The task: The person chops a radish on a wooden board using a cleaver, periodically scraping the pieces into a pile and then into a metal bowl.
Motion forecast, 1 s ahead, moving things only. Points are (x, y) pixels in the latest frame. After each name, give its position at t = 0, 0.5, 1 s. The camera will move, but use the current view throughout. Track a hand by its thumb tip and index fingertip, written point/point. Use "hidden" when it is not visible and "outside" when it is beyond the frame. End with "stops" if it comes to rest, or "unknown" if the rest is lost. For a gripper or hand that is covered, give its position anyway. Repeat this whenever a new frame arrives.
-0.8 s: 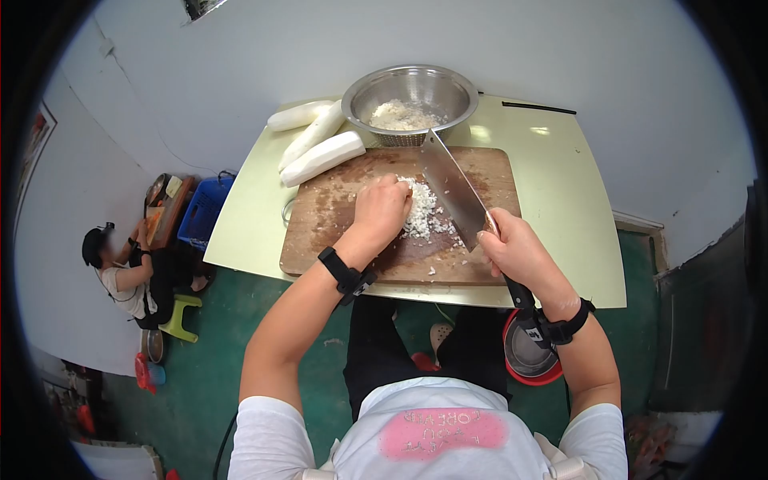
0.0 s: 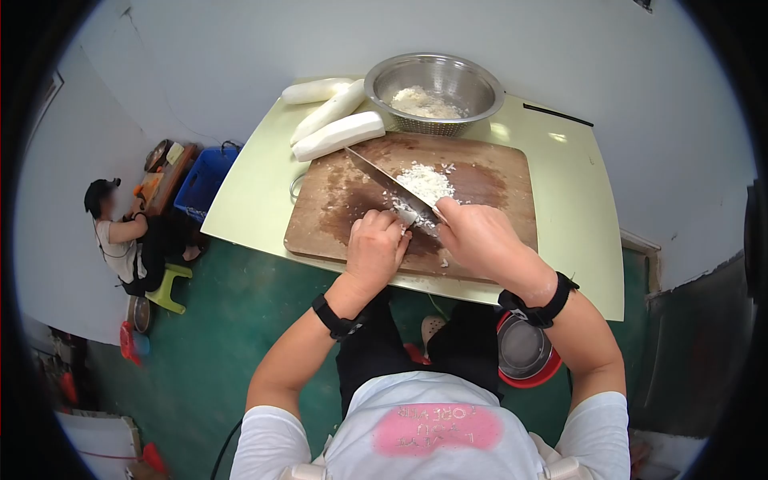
steel cleaver with black handle: (402, 194) (389, 194) (383, 195)
right hand: (445, 227)/(451, 222) (433, 221)/(439, 217) (430, 222)/(435, 218)

